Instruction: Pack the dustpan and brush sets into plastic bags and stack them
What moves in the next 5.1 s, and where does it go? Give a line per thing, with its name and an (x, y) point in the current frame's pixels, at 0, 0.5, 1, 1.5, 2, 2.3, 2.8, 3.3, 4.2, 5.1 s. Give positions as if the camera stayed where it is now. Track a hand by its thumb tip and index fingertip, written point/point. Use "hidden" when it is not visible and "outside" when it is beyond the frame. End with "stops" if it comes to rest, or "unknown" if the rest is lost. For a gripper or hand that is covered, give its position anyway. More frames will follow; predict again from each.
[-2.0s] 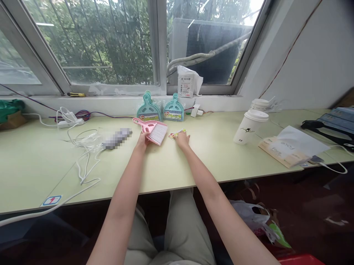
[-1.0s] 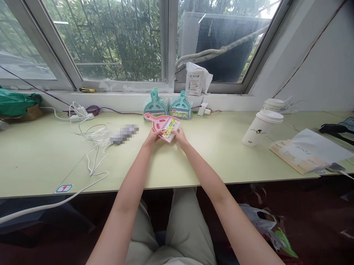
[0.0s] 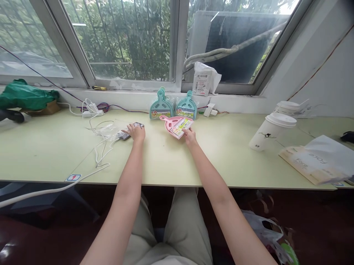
pink dustpan and brush set: (176, 126) (183, 124) (177, 125) (173, 130) (176, 133) (177, 133) (165, 129) (169, 121) (180, 114) (163, 126)
colorful paper label: (182, 127) (188, 126) (183, 127) (179, 129) (183, 132) (184, 131) (171, 131) (175, 125) (184, 122) (166, 127)
clear plastic bag: (112, 134) (143, 133) (145, 137) (146, 132) (147, 130) (147, 129) (155, 122) (164, 119) (180, 115) (164, 126)
left hand: (142, 127)/(140, 126) (165, 133)/(165, 135) (159, 135)/(157, 134) (159, 136)/(162, 134) (155, 136)/(156, 136) (150, 132)/(153, 133) (160, 125)/(162, 124) (158, 118)/(161, 117) (174, 122)/(180, 123) (157, 129)/(159, 126)
right hand: (183, 129)/(185, 125) (188, 128)/(191, 124) (183, 128)/(185, 124) (181, 131)/(181, 126) (186, 134)/(185, 130) (187, 134)/(186, 129) (172, 132)/(173, 128) (174, 128)/(176, 125) (182, 124)/(186, 120) (178, 132)/(177, 121)

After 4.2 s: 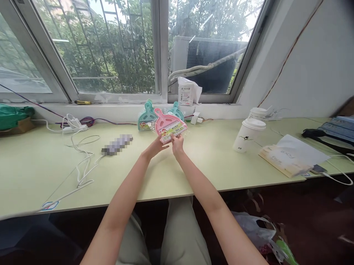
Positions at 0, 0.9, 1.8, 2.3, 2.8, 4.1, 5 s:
pink dustpan and brush set: (168, 125) (153, 137) (165, 131) (154, 124) (150, 122) (150, 121) (150, 118)
colorful paper label: (173, 132) (156, 138) (166, 139) (155, 131) (152, 129) stops
clear plastic bag: (168, 127) (153, 137) (165, 133) (153, 125) (150, 122) (149, 121) (149, 118)
teal dustpan: (176, 113) (176, 113) (176, 113) (176, 113) (176, 113) (175, 118) (169, 131)
teal brush with blue bristles: (176, 112) (176, 112) (176, 112) (176, 112) (176, 112) (174, 118) (169, 130)
colorful paper label: (174, 123) (174, 123) (174, 123) (174, 123) (174, 123) (175, 125) (169, 138)
clear plastic bag: (176, 113) (176, 113) (176, 113) (176, 113) (176, 113) (175, 119) (169, 133)
left hand: (163, 133)/(170, 133) (147, 141)/(149, 138) (158, 143)/(155, 135) (145, 133)/(146, 131) unknown
right hand: (171, 134)/(175, 130) (169, 142)/(166, 131) (173, 140)/(177, 134) (164, 130)/(164, 127) (157, 130)/(163, 117) (184, 125)/(185, 125) (182, 135)/(182, 135)

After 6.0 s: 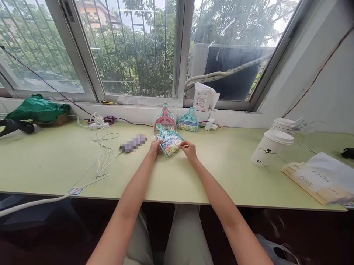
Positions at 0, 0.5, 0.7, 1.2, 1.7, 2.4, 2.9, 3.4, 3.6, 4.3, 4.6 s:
teal dustpan: (170, 140) (174, 137) (176, 136) (176, 139) (188, 136) (171, 142) (178, 142) (176, 147) (176, 146) (169, 151) (169, 151)
teal brush with blue bristles: (170, 139) (173, 136) (175, 136) (175, 139) (187, 136) (170, 142) (178, 143) (181, 146) (181, 144) (194, 156) (194, 158)
colorful paper label: (173, 145) (178, 144) (181, 143) (182, 142) (192, 141) (204, 142) (203, 151) stops
clear plastic bag: (171, 141) (174, 137) (174, 136) (168, 137) (127, 135) (127, 138) stops
left hand: (164, 140)/(162, 137) (165, 139)/(165, 134) (167, 140)/(169, 138) (159, 136)/(161, 136) (120, 141)/(104, 141) (161, 138)/(163, 138) (175, 139)/(175, 134) (177, 139)/(180, 135) (175, 138)/(177, 133) (162, 143)/(160, 146) (159, 144)/(159, 146)
right hand: (179, 145)/(180, 146) (181, 143)/(181, 143) (182, 144)/(184, 141) (183, 142)/(186, 139) (193, 142)/(195, 140) (201, 141)/(196, 143) (181, 142)/(182, 140) (186, 139)/(185, 141) (187, 139)/(186, 140) (193, 147)/(196, 150) (192, 151)/(195, 151)

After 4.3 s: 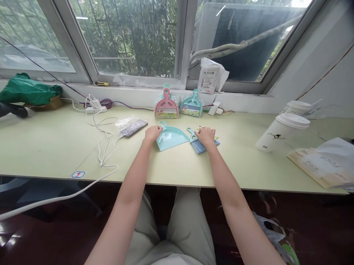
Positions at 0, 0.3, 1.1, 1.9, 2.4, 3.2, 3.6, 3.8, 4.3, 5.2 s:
teal dustpan: (170, 137) (170, 137) (186, 148) (186, 143) (178, 123) (165, 123) (178, 125) (178, 125) (177, 123) (186, 123)
teal brush with blue bristles: (196, 142) (196, 143) (186, 148) (185, 145) (178, 123) (165, 123) (177, 124) (176, 124) (176, 123) (184, 122)
colorful paper label: (215, 138) (215, 138) (215, 138) (215, 138) (218, 132) (190, 128) (187, 125) (187, 126) (187, 123) (193, 122)
clear plastic bag: (126, 123) (126, 123) (126, 123) (126, 123) (126, 123) (126, 123) (126, 123) (126, 123) (126, 123) (146, 125)
left hand: (163, 128)/(161, 132) (160, 130)/(160, 132) (168, 135)/(174, 130) (174, 133)/(177, 129) (178, 128)/(176, 124) (162, 125)/(160, 123) (176, 124)/(175, 125) (177, 126)/(174, 126) (179, 129)/(174, 124) (166, 131)/(167, 133)
right hand: (196, 132)/(199, 136) (194, 137)/(198, 137) (181, 140)/(184, 139) (181, 138)/(183, 138) (199, 124)/(201, 120) (189, 130)/(188, 128) (179, 131)/(178, 124) (179, 131)/(178, 124) unknown

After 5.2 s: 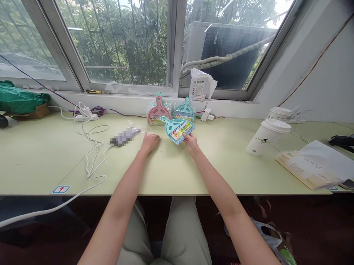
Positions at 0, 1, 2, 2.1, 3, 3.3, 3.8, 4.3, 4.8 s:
teal dustpan: (178, 130) (179, 130) (174, 129) (174, 129) (169, 133) (170, 134) (171, 132) (172, 129) (175, 126)
teal brush with blue bristles: (177, 129) (177, 130) (172, 128) (173, 128) (168, 133) (168, 133) (170, 131) (171, 127) (174, 124)
colorful paper label: (182, 131) (183, 131) (178, 131) (178, 131) (173, 134) (173, 134) (174, 133) (175, 131) (178, 130)
clear plastic bag: (138, 133) (147, 138) (145, 120) (145, 121) (147, 131) (147, 131) (154, 127) (154, 123) (161, 118)
left hand: (159, 138)/(159, 140) (152, 138)/(158, 135) (152, 127)/(143, 118) (152, 126)/(143, 119) (160, 133)/(161, 124) (160, 132)/(164, 126) (164, 131)/(167, 123) (158, 126)/(149, 118) (170, 129)/(170, 128)
right hand: (183, 134)/(185, 131) (185, 134)/(185, 131) (179, 134)/(181, 131) (179, 134)/(181, 131) (175, 136)/(176, 132) (175, 136)/(176, 133) (174, 135)/(176, 132) (176, 134)/(178, 131) (179, 133)/(181, 130)

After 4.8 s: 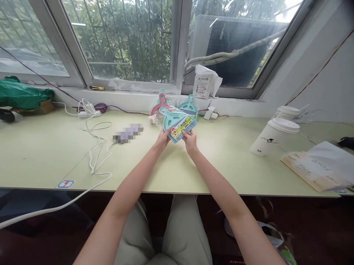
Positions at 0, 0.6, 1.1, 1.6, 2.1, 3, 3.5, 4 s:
teal dustpan: (178, 124) (179, 123) (181, 123) (181, 121) (178, 121) (184, 119) (183, 121) (183, 122)
teal brush with blue bristles: (177, 122) (178, 122) (179, 122) (180, 119) (178, 119) (183, 118) (182, 120) (183, 122)
clear plastic bag: (164, 116) (166, 116) (167, 115) (168, 115) (173, 115) (181, 115) (181, 117) (182, 121)
left hand: (173, 126)/(173, 125) (173, 129)/(156, 117) (174, 131)/(175, 129) (174, 127)/(158, 118) unknown
right hand: (182, 131)/(185, 128) (183, 131)/(185, 128) (184, 131)/(187, 128) (184, 130)/(187, 127) (183, 130)/(185, 127) (190, 127)/(194, 126) (188, 128)/(191, 127) (188, 128)/(190, 127)

